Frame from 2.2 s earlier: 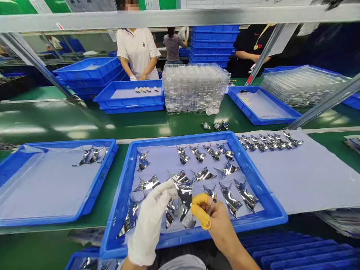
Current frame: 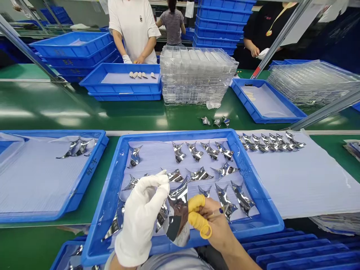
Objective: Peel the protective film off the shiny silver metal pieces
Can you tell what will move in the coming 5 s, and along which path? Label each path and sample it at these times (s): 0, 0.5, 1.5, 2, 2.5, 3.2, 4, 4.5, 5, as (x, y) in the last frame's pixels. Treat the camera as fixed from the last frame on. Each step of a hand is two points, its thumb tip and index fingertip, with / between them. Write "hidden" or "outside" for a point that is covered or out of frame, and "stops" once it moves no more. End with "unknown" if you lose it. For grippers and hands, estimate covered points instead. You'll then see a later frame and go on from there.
shiny silver metal piece: (178, 210) (179, 213) (181, 220) (183, 223) (186, 210) (191, 205) (178, 187) (145, 154) (150, 153)
thin blue-ended pen tool: (215, 213) (215, 212) (218, 213) (220, 206) (223, 209) (223, 222) (214, 194) (206, 192) (215, 192)
left hand: (165, 182)/(160, 181) (168, 184)/(165, 180) (173, 184)/(171, 182) unknown
right hand: (188, 214)/(192, 221) (189, 213)/(190, 219) (191, 218)/(193, 221) (186, 201)/(194, 214) (194, 212)/(195, 216) (192, 218)/(198, 229) (196, 196)/(189, 195) (196, 191)/(190, 192) (203, 187)/(193, 192)

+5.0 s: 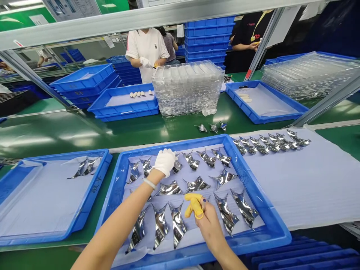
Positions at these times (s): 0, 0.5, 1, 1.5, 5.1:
shiny silver metal piece: (176, 163) (163, 207) (165, 213) (155, 215) (302, 134)
thin blue-ended pen tool: (205, 202) (196, 205) (200, 213) (181, 265) (317, 162)
left hand: (179, 158)/(175, 153) (164, 186)/(166, 181) (155, 203)/(155, 187) (145, 205)/(147, 196) (189, 154)/(189, 152)
right hand: (192, 199)/(185, 204) (180, 202)/(175, 211) (174, 217)/(176, 222) (172, 235)/(163, 235) (306, 146)/(301, 150)

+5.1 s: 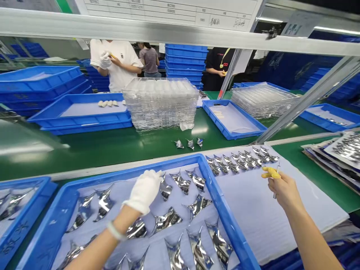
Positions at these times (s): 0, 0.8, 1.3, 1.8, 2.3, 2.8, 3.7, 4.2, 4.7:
shiny silver metal piece: (164, 187) outside outside outside outside outside outside outside outside
thin blue-ended pen tool: (276, 182) outside outside outside outside outside outside outside outside
left hand: (159, 179)/(160, 175) outside/(117, 265) outside/(76, 269) outside outside outside outside outside outside
right hand: (266, 167)/(263, 170) outside outside outside outside outside outside outside outside

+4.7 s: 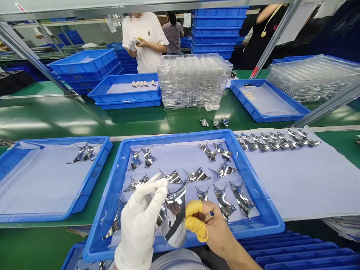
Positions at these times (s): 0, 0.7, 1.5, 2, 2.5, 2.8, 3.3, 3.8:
shiny silver metal piece: (175, 214) (173, 220) (175, 218) (178, 223) (180, 215) (180, 208) (181, 207) (177, 220)
thin blue-ended pen tool: (208, 216) (202, 212) (207, 208) (211, 201) (211, 207) (209, 210) (208, 213) (213, 216)
left hand: (161, 189)/(158, 184) (164, 188)/(162, 187) (169, 181)/(167, 179) unknown
right hand: (181, 222)/(189, 228) (185, 208)/(185, 216) (184, 214)/(187, 220) (179, 201)/(191, 216) (190, 210)/(192, 219) (189, 213)/(189, 220) (185, 216)/(194, 227) (188, 222)/(191, 228)

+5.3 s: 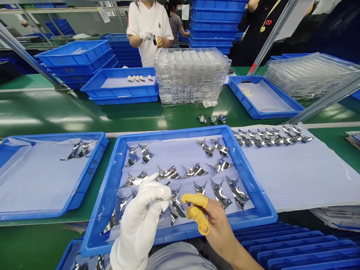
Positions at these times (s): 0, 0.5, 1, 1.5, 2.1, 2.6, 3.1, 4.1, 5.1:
shiny silver metal piece: (173, 201) (174, 211) (173, 215) (172, 218) (171, 221) (172, 224) (174, 226) (172, 226) (173, 201)
thin blue-ended pen tool: (190, 205) (185, 217) (185, 225) (183, 228) (182, 231) (183, 232) (185, 232) (183, 233) (194, 235)
left hand: (160, 201)/(166, 196) (159, 202)/(165, 199) (159, 206)/(162, 204) (158, 208)/(161, 204) (159, 209)/(161, 206) (159, 211)/(160, 207) (160, 214)/(161, 210) (161, 214)/(162, 211) (155, 188)/(163, 187)
right hand: (191, 208)/(178, 202) (188, 219)/(174, 231) (187, 227)/(171, 235) (182, 228)/(168, 220) (183, 233)/(170, 217) (184, 236)/(170, 226) (185, 239)/(174, 222) (182, 236)/(169, 221) (189, 218)/(178, 218)

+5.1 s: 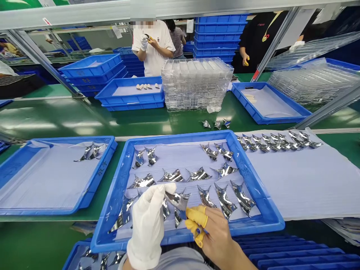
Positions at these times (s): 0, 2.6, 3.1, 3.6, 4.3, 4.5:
shiny silver metal piece: (178, 200) (196, 202) (183, 199) (168, 171) (158, 154) (158, 154)
thin blue-ended pen tool: (197, 233) (213, 203) (205, 215) (191, 180) hidden hidden
right hand: (193, 217)/(183, 217) (200, 202)/(201, 212) (188, 210)/(187, 217) (177, 181)/(179, 186) unknown

